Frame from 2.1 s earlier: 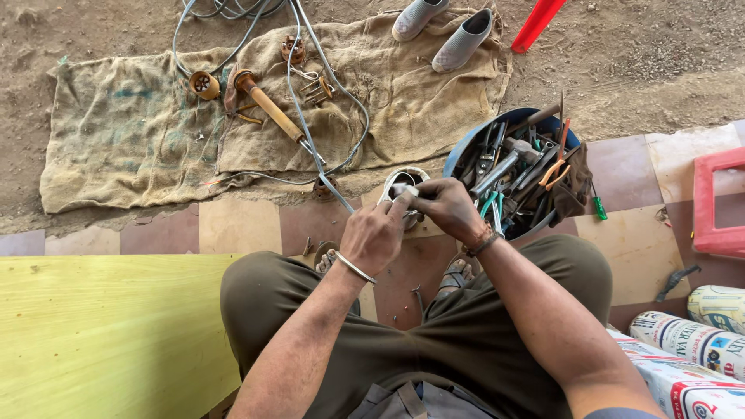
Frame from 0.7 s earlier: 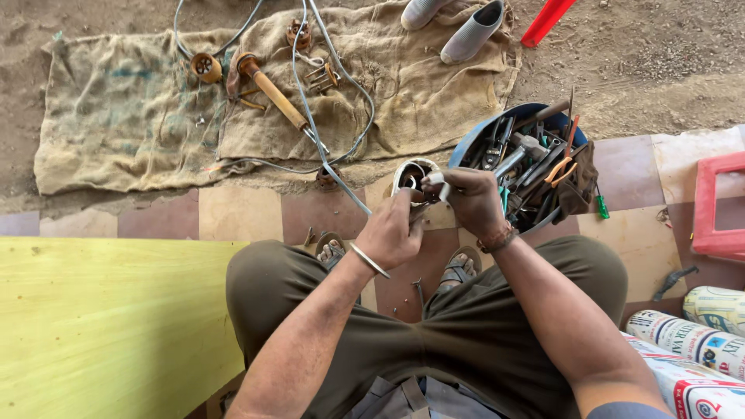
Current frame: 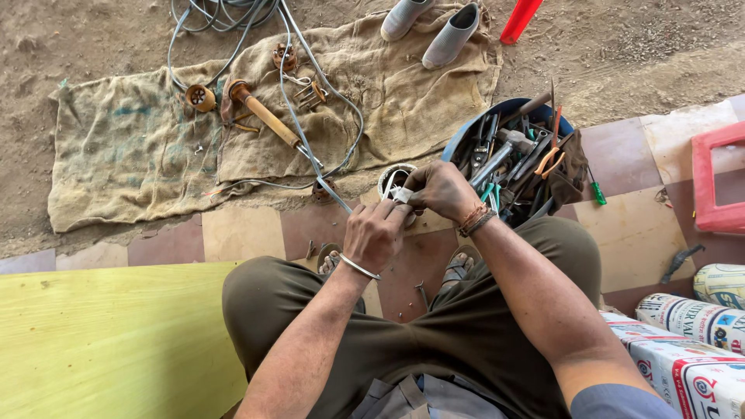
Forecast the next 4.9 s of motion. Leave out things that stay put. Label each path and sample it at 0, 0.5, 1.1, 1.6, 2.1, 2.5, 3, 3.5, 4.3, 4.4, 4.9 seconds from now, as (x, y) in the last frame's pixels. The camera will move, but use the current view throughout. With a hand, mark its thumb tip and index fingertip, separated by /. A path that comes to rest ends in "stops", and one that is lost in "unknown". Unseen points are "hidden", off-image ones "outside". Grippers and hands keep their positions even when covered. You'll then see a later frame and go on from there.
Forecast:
short white tape strip: (402, 194) (411, 233) (418, 210) (394, 194) (408, 228) (401, 225) (400, 213) (382, 193) (405, 240) (405, 240) (396, 248)
spliced motor lead wire: (409, 205) (404, 216) (398, 210) (404, 202) (403, 218) (399, 216) (392, 207) (396, 201) (399, 213) stops
left hand: (407, 217)/(405, 209) (398, 221)/(401, 219) (401, 217)/(398, 197) (395, 218)/(400, 200) (401, 223)/(398, 221) (401, 214)/(397, 222) (403, 204)/(405, 217) (391, 216)/(398, 195) (402, 219)/(405, 220) (403, 216)/(404, 221) (398, 208)/(393, 215)
right hand: (402, 198)/(404, 195) (415, 222)/(391, 197) (417, 206)/(399, 198) (400, 201)/(400, 201) (418, 222)/(395, 194) (409, 228)/(403, 223) (404, 202)/(402, 195) (389, 195)/(384, 191) (413, 229)/(394, 209) (411, 228)/(397, 210) (404, 236)/(391, 237)

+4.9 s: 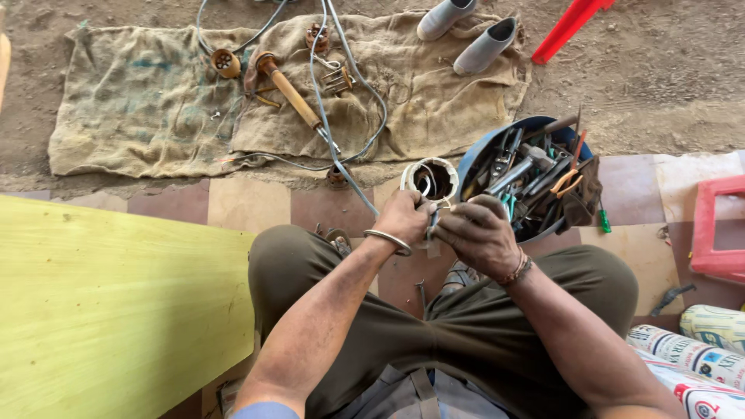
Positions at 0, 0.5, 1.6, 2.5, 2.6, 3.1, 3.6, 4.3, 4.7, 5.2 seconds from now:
short white tape strip: (432, 239) (428, 191) (441, 227) (441, 213) (440, 211) (444, 182) (439, 181) hidden hidden hidden
spliced motor lead wire: (436, 207) (438, 197) (442, 207) (438, 196) (439, 198) (432, 193) (435, 193) (427, 197) (436, 202) (448, 193)
left hand: (438, 200)/(430, 207) (437, 206)/(424, 193) (446, 205)/(439, 204) (453, 197)/(446, 202) (448, 185)/(456, 192) (443, 197)/(439, 183) (442, 204)/(446, 181) (446, 196)/(443, 201) (460, 192)/(446, 191) (452, 209)/(474, 202)
right hand: (444, 228)/(434, 226) (436, 186)/(435, 174) (447, 215)/(441, 192) (450, 219)/(441, 213) (449, 210)/(443, 203) (435, 183)/(432, 178) (432, 182)/(432, 183) (444, 213)/(432, 203) (443, 238)/(434, 231) (449, 183)/(441, 177)

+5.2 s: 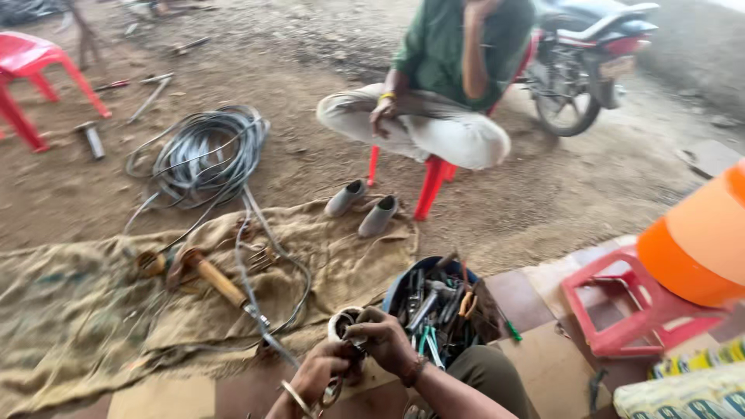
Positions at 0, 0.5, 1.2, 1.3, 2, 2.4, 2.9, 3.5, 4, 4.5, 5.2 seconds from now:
short white tape strip: hidden hidden (347, 374) (346, 367) (346, 351) (346, 341) (337, 323) (349, 373) (347, 374) (345, 376) (332, 335)
spliced motor lead wire: (353, 346) (346, 327) (345, 340) (344, 343) (341, 343) (340, 337) (349, 332) (346, 339) (337, 343) (340, 338) (346, 341)
left hand: (357, 358)/(374, 347) (353, 346)/(352, 328) (347, 354)/(350, 349) (347, 352)/(349, 350) (353, 342)/(349, 348) (347, 340)/(356, 339) (345, 345)/(346, 328) (340, 357)/(343, 355) (343, 350)/(345, 355) (354, 347)/(358, 353) (340, 350)/(335, 333)
right hand: (353, 337)/(344, 333) (330, 320)/(331, 315) (354, 345)/(338, 327) (352, 344)/(340, 333) (341, 364)/(338, 363) (347, 333)/(338, 327) (339, 325)/(338, 325) (354, 346)/(338, 333) (356, 352)/(343, 349) (341, 362)/(337, 357) (332, 333)/(331, 328)

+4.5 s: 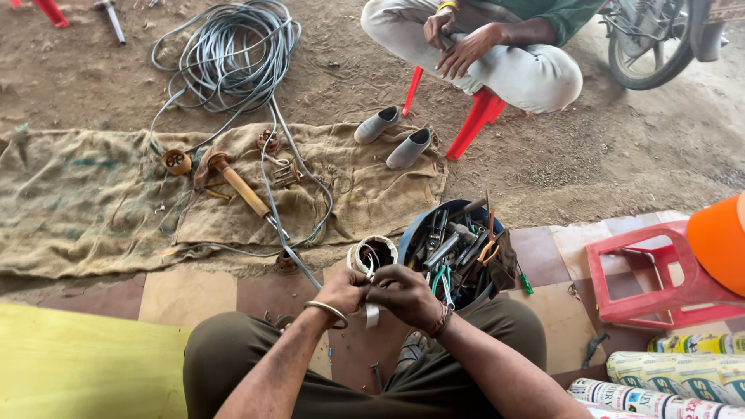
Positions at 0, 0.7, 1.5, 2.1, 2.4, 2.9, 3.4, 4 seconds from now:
short white tape strip: (371, 313) (361, 272) (373, 309) (372, 285) (372, 274) (368, 269) hidden hidden
spliced motor lead wire: (370, 277) (375, 280) (363, 283) (362, 282) (363, 273) (373, 277) (370, 289) (356, 268)
left hand: (382, 287)/(385, 293) (368, 288)/(364, 270) (370, 294)/(371, 295) (371, 285)/(375, 289) (370, 294)/(370, 285) (358, 285)/(363, 274) (370, 293)/(371, 293) (364, 275)/(360, 282)
right hand: (370, 301)/(367, 296) (361, 270)/(360, 264) (386, 296)/(361, 276) (371, 300)/(364, 297) (374, 273)/(370, 263) (374, 264)/(371, 256) (377, 293)/(368, 291) (346, 350)/(346, 349)

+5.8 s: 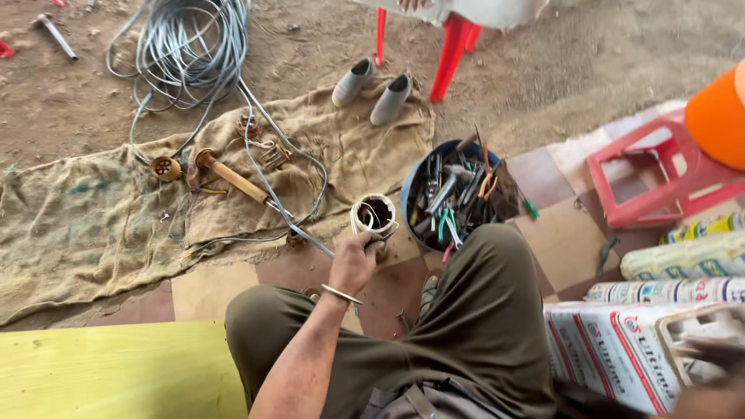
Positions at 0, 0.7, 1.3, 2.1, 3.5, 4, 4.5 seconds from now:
white electrical tape roll: hidden (400, 217) (407, 206) (411, 206) (388, 243) (388, 246) (383, 224)
spliced motor lead wire: (375, 237) (381, 232) (387, 227) (386, 232) (380, 237) (381, 236) (375, 232)
right hand: (704, 324)/(718, 299) (384, 220)/(379, 226) (392, 210)/(392, 214) (398, 206)/(391, 210) (375, 248)/(377, 253) (382, 260)/(379, 257) (383, 239)/(377, 231)

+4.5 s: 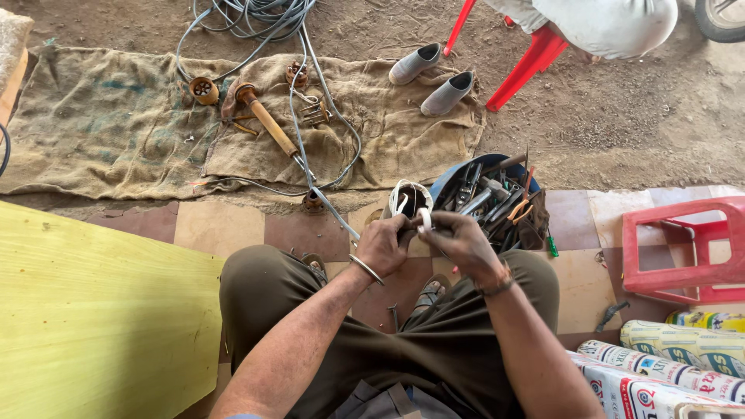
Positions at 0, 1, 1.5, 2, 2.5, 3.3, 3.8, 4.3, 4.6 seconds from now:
white electrical tape roll: (425, 220) (412, 235) (422, 238) (406, 208) (416, 234) (396, 207) (414, 235) (393, 208) (410, 237)
left hand: (413, 232)/(411, 229) (405, 233)/(403, 224) (418, 248)/(413, 220) (420, 217)/(407, 194) (425, 244)/(407, 233) (408, 219)/(396, 196) (416, 247)/(410, 221) (414, 215)/(398, 203) (417, 238)/(400, 231)

